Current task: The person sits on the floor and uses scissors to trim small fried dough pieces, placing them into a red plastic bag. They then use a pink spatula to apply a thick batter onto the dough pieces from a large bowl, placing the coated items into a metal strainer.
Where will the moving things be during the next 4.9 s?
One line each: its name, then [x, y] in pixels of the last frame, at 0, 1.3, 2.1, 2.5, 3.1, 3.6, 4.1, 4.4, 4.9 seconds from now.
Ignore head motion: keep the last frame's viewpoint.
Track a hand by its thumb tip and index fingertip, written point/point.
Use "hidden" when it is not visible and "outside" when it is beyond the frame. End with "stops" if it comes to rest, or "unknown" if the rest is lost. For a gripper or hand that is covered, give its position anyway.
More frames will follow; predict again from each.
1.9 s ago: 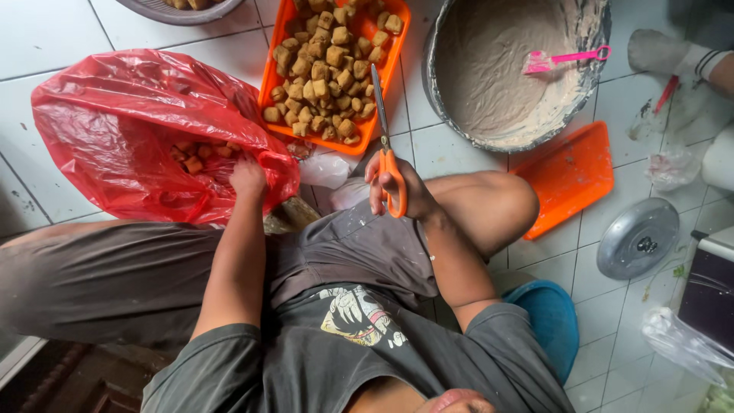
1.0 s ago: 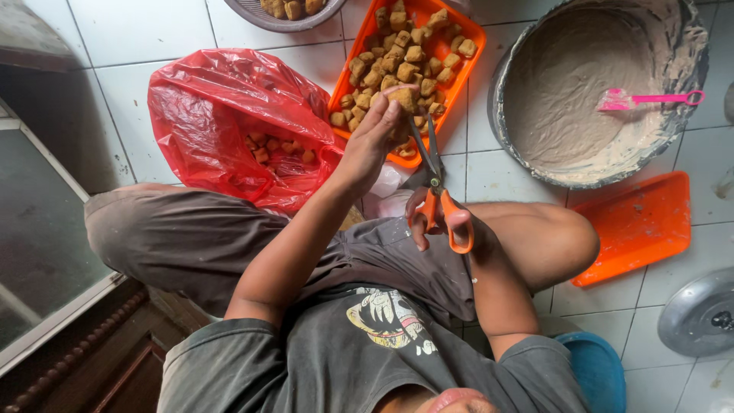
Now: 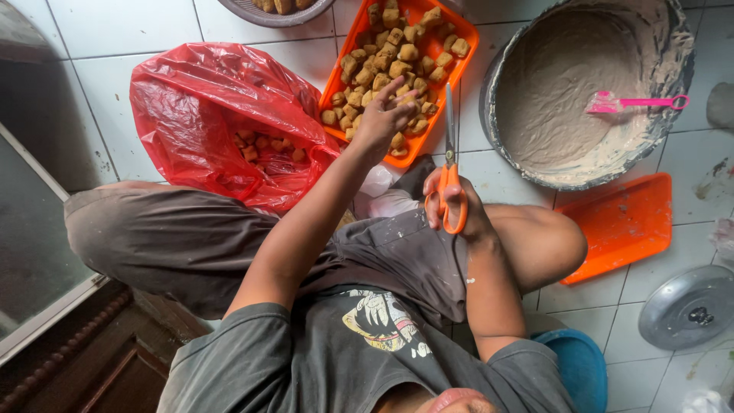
orange-handled scissors: [451, 161] [478, 161] [446, 168] [442, 163] [448, 189] [454, 195] [475, 166] [482, 162] [444, 187]
fried dough piece: hidden hidden hidden hidden [414, 99] [447, 157] [436, 137] [429, 123] [417, 100]
left hand: [409, 103]/[403, 77] [415, 80]/[402, 51] [328, 150]/[319, 133] [329, 163]/[319, 163] [411, 114]/[430, 91] [445, 164]/[452, 157] [460, 157]/[469, 142] [456, 171]/[463, 148] [408, 93]/[434, 90]
right hand: [459, 188]/[428, 192] [491, 195]/[460, 194] [445, 192]/[437, 199] [432, 188]/[429, 189] [479, 229]/[418, 215] [468, 231]/[429, 219] [465, 176]/[447, 177] [454, 183]/[449, 179] [469, 223]/[413, 208]

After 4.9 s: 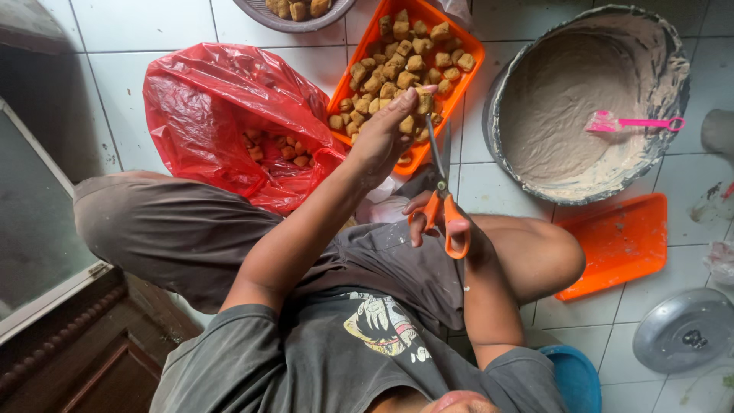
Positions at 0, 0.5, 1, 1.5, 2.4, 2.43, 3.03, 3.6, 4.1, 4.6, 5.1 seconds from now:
orange-handled scissors: [443, 189] [445, 185] [453, 175] [445, 187] [479, 162] [479, 162] [470, 160] [472, 155] [481, 161] [439, 200] [466, 179]
fried dough piece: [420, 103] [433, 139] [429, 98] [442, 133] hidden hidden hidden hidden hidden hidden hidden
handful of fried dough pieces: hidden hidden hidden hidden hidden hidden hidden hidden [422, 149] [404, 126] [411, 177]
left hand: [411, 95]/[437, 94] [426, 137]/[442, 141] [418, 98]/[428, 82] [435, 130]/[445, 108] [317, 149]/[298, 125] [319, 149]/[300, 126] [289, 138]/[279, 138] [438, 178]/[453, 162] [431, 140]/[436, 141] [413, 128]/[417, 125] [418, 178]/[416, 175]
right hand: [467, 224]/[411, 210] [443, 214]/[426, 205] [468, 208]/[424, 198] [463, 220]/[420, 206] [477, 198]/[450, 188] [477, 198]/[450, 188] [464, 189]/[441, 184] [460, 169]/[444, 171] [462, 190]/[445, 175] [481, 229]/[415, 227] [458, 212]/[443, 211]

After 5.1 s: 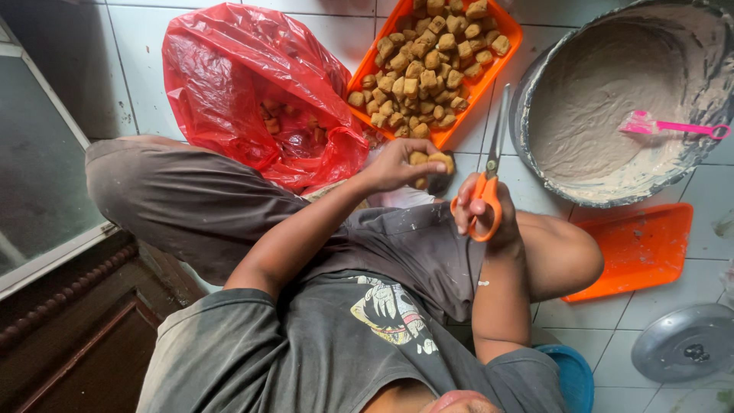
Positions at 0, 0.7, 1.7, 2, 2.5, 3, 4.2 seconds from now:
orange-handled scissors: [491, 170] [510, 151] [491, 166] [516, 155] [513, 151] [492, 164] [461, 151]
handful of fried dough pieces: [432, 163] [450, 158] [448, 147] [451, 150] [457, 154] [456, 97] [420, 130]
left hand: [439, 164]/[438, 161] [470, 157]/[468, 153] [457, 144]/[459, 153] [466, 112]/[470, 104] [467, 147]/[480, 125] [450, 99]/[464, 100] [430, 125]/[427, 106]
right hand: [479, 204]/[462, 201] [472, 164]/[476, 168] [491, 185]/[464, 190] [492, 166]/[486, 173] [476, 164]/[477, 160] [514, 205]/[454, 172] [438, 170]/[443, 165]

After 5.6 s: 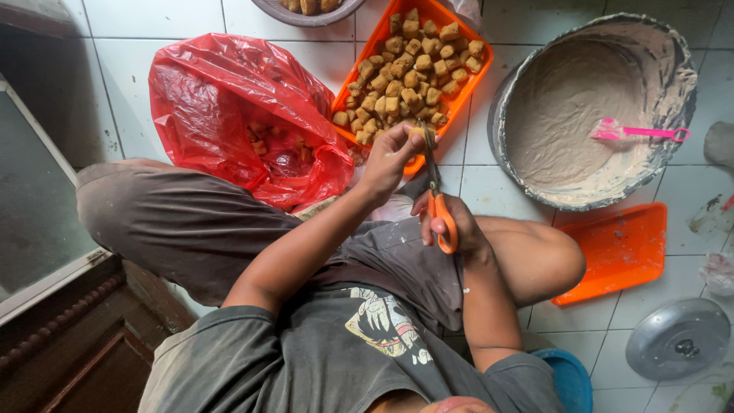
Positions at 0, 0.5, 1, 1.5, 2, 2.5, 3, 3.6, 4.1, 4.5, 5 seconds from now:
orange-handled scissors: [435, 188] [479, 174] [468, 166] [458, 162] [451, 165] [443, 166] [449, 183] [484, 177] [440, 210] [442, 215] [440, 218]
handful of fried dough pieces: hidden hidden hidden hidden hidden hidden [413, 176] [433, 173] [402, 107] [411, 115] [426, 172]
left hand: [420, 136]/[423, 142] [312, 77]/[313, 68] [300, 128]/[273, 112] [288, 145]/[269, 135] [281, 126]/[254, 130] [310, 164]/[298, 158] [424, 194]/[425, 171] [431, 183]/[434, 167] [401, 112]/[403, 111] [412, 127]/[412, 124] [435, 188]/[427, 180]
right hand: [441, 219]/[418, 212] [471, 205]/[456, 198] [458, 193]/[450, 189] [445, 187]/[442, 187] [438, 193]/[435, 191] [426, 193]/[426, 190] [424, 193]/[427, 182] [441, 186]/[446, 178] [466, 248]/[410, 237] [475, 254]/[413, 247] [446, 244]/[413, 242]

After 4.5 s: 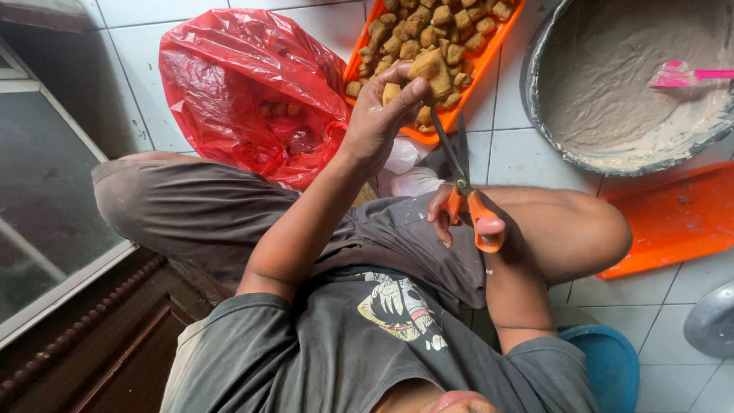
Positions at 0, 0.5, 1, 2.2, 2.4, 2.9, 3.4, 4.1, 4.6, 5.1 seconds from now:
orange-handled scissors: [463, 185] [462, 188] [456, 174] [455, 161] [454, 167] [456, 172] [459, 161] [469, 138] [463, 132] [457, 125]
handful of fried dough pieces: [423, 75] [444, 138] [442, 135] [417, 53] [430, 61] [449, 131] [448, 118] hidden hidden hidden
left hand: [424, 88]/[426, 85] [453, 156]/[446, 147] [445, 143]/[456, 127] [406, 61]/[421, 27] [419, 72]/[431, 41] [447, 139]/[446, 127] [436, 122]/[446, 108] [259, 26]/[264, 18] [351, 108]/[340, 92] [358, 101]/[351, 85]
right hand: [498, 227]/[434, 220] [467, 216]/[434, 215] [441, 207]/[434, 201] [472, 199]/[430, 194] [480, 206]/[426, 198] [467, 207]/[441, 204] [451, 198]/[434, 195] [457, 165]/[446, 171] [454, 154]/[444, 163] [446, 145]/[440, 155]

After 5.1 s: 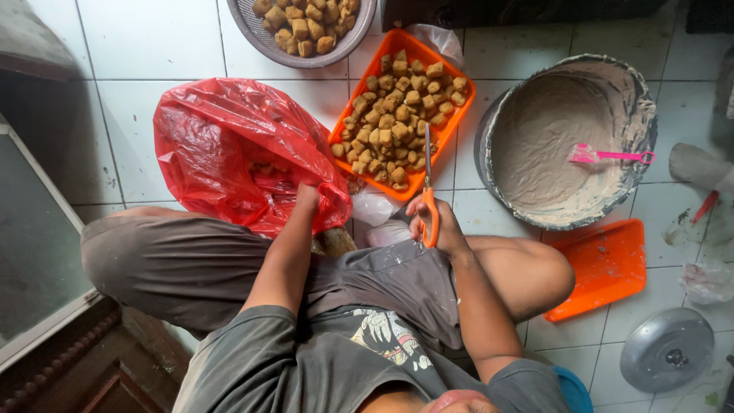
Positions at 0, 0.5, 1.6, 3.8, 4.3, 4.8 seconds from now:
orange-handled scissors: [428, 187] [428, 188] [466, 189] [394, 201] [309, 130] [309, 136]
red plastic bag: [247, 155] [247, 155] [247, 155] [247, 155] [215, 163] [188, 147]
left hand: [335, 162]/[329, 147] [313, 193]/[301, 191] [423, 182]/[420, 178] [235, 170]/[223, 142] [170, 155]/[166, 144] [100, 124]/[104, 119]
right hand: [420, 204]/[413, 212] [423, 208]/[411, 215] [460, 216]/[439, 216] [381, 227]/[390, 209] [293, 150]/[299, 139] [318, 159]/[321, 140]

